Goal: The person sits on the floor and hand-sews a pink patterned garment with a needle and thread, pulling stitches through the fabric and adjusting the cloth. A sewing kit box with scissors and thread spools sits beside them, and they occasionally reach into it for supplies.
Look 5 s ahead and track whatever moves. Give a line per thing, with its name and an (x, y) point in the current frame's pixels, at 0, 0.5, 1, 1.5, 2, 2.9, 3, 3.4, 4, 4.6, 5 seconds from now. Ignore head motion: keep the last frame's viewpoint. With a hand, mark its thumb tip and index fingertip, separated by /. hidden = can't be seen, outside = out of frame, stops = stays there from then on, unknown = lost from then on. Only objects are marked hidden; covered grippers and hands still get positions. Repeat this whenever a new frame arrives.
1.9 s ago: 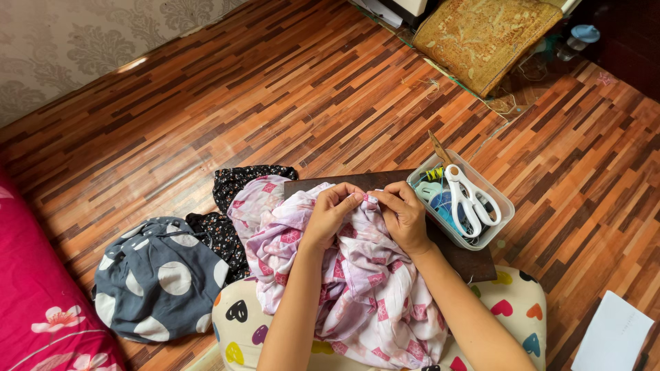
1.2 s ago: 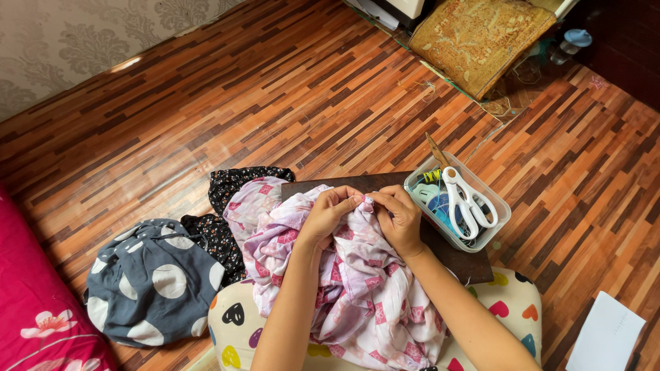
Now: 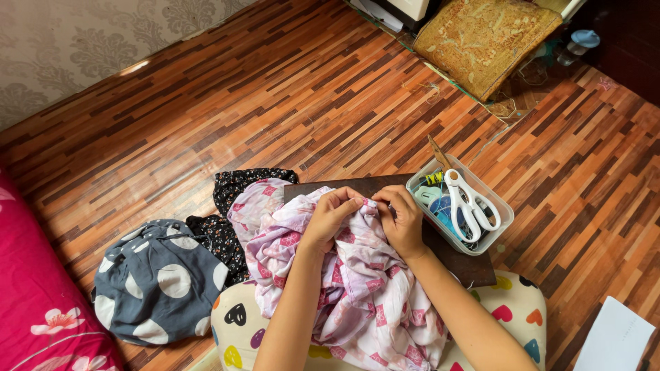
sewing needle with teal thread: (371, 201) (371, 190) (375, 189) (445, 171) (390, 183) (429, 182) (438, 180) (465, 181) (511, 187) (477, 172) (377, 190)
right hand: (380, 201)/(377, 196) (380, 197)/(380, 190) (372, 200)/(373, 197) (485, 166)/(485, 166) (407, 189)/(401, 183) (437, 180)/(435, 180) (444, 179)/(442, 179) (471, 181)/(471, 183) (516, 184)/(519, 188) (486, 175)/(487, 167) (385, 191)/(385, 166)

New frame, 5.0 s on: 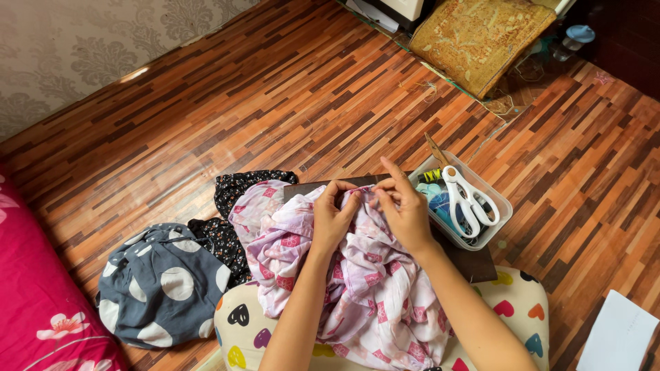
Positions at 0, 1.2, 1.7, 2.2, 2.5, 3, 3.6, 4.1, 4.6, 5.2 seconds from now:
sewing needle with teal thread: (371, 189) (360, 189) (366, 193) (363, 192) (361, 191) (365, 190) (370, 195) (374, 188) (431, 156) (381, 183)
left hand: (359, 192)/(355, 190) (357, 191)/(353, 186) (356, 192)/(352, 188) (357, 195)/(353, 192) (359, 196)/(355, 193) (357, 195)/(355, 192) (368, 204)/(366, 197) (368, 200)/(367, 195) stops
right hand: (379, 190)/(378, 165) (372, 201)/(366, 187) (370, 197)/(372, 194) (369, 195)/(369, 193) (366, 194)/(366, 190) (370, 196)/(372, 183) (374, 193)/(377, 193) (376, 183)/(378, 187) (459, 143)/(457, 145) (390, 186)/(387, 178)

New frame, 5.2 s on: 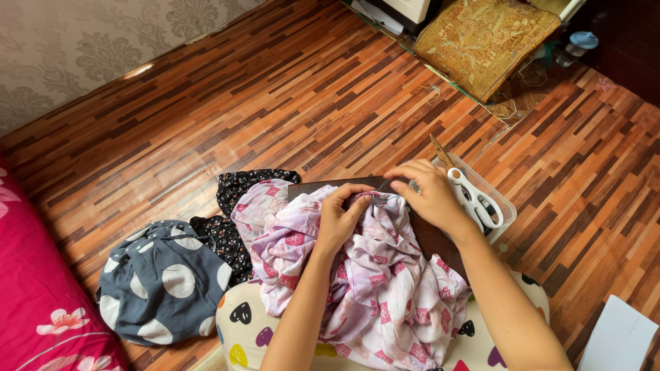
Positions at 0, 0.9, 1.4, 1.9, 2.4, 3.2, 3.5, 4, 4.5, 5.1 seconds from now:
sewing needle with teal thread: (386, 182) (376, 192) (428, 172) (434, 170) (381, 190) (430, 155) (379, 176) (382, 167) hidden hidden
right hand: (395, 185)/(392, 178) (383, 199)/(382, 195) (448, 155)/(443, 158) (442, 171)/(442, 168) (387, 189)/(389, 185) (421, 167)/(421, 163) (381, 187)/(380, 168) (383, 178)/(371, 176) (379, 198)/(371, 174) (387, 199)/(379, 188)

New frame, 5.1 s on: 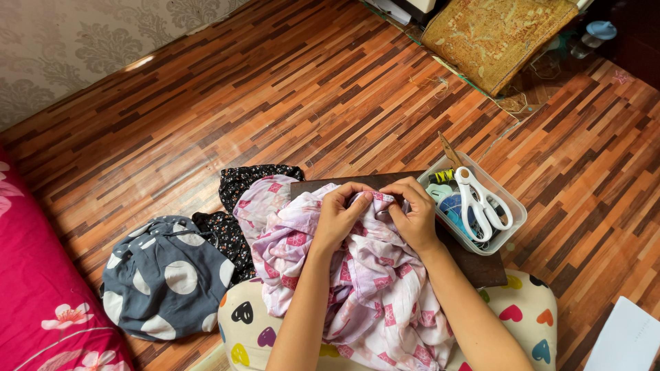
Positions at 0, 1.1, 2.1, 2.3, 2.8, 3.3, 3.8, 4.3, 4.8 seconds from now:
sewing needle with teal thread: hidden hidden (391, 187) (489, 171) (395, 188) (396, 179) (467, 158) (387, 181) (403, 167)
left hand: (371, 195)/(372, 195) (371, 197)/(373, 200) (365, 193)/(364, 195) (363, 193)/(363, 195) (368, 194)/(367, 196) (369, 196)/(369, 198) (369, 193)/(371, 195) (380, 180)/(379, 182) (369, 178)/(369, 180)
right hand: (392, 201)/(383, 190) (389, 203)/(380, 191) (401, 191)/(400, 189) (506, 168)/(504, 167) (404, 196)/(402, 186) (401, 177)/(399, 178) (472, 160)/(471, 154) (392, 181)/(397, 179) (410, 152)/(408, 153)

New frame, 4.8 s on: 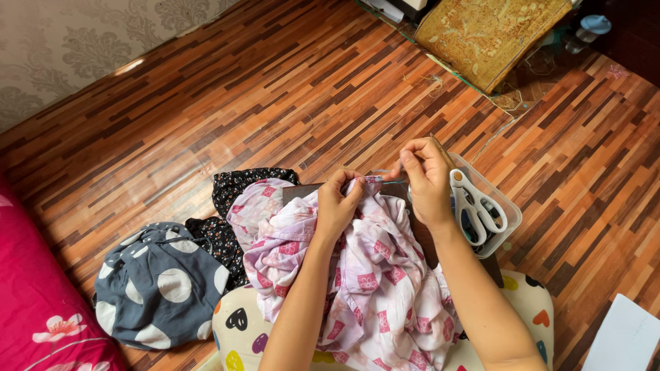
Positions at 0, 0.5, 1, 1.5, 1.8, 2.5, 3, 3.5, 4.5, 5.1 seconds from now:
sewing needle with teal thread: (397, 168) (381, 174) hidden hidden hidden hidden hidden (380, 177) (366, 178) (364, 179)
left hand: (363, 179)/(363, 181) (363, 179)/(362, 178) (370, 191)/(365, 178) (376, 198)/(370, 191) (365, 196)/(370, 192) (380, 210)/(353, 208) (359, 195)/(370, 185) (368, 185)/(365, 180) (360, 181)/(359, 176) (362, 181)/(359, 176)
right hand: (404, 152)/(402, 154) (382, 177)/(385, 161) (378, 185)/(382, 180) (396, 176)/(397, 175) (396, 176)/(398, 173) (406, 172)/(407, 171) (391, 179)/(394, 175) (385, 183)/(385, 168) (375, 189)/(372, 178) (375, 191)/(370, 178)

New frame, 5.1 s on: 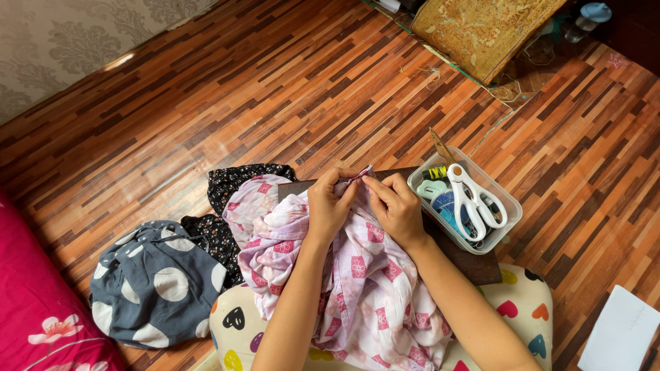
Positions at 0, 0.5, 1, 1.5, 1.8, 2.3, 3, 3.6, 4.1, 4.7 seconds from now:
sewing needle with teal thread: (360, 177) (359, 178) (365, 183) (376, 189) (378, 195) (446, 144) (382, 193) (382, 196) (479, 163) (404, 190)
left hand: (357, 180)/(354, 174) (355, 181)/(351, 178) (359, 188)/(358, 183) (369, 197)/(369, 190) (373, 202)/(373, 194) (370, 195)/(371, 190) (375, 200)/(377, 194) stops
right hand: (371, 190)/(366, 176) (372, 190)/(364, 176) (371, 189)/(370, 181) (382, 186)/(383, 183) (381, 191)/(381, 193) (488, 132)/(485, 134) (388, 197)/(388, 193) (389, 201)/(390, 199) (485, 148)/(481, 150) (405, 194)/(403, 188)

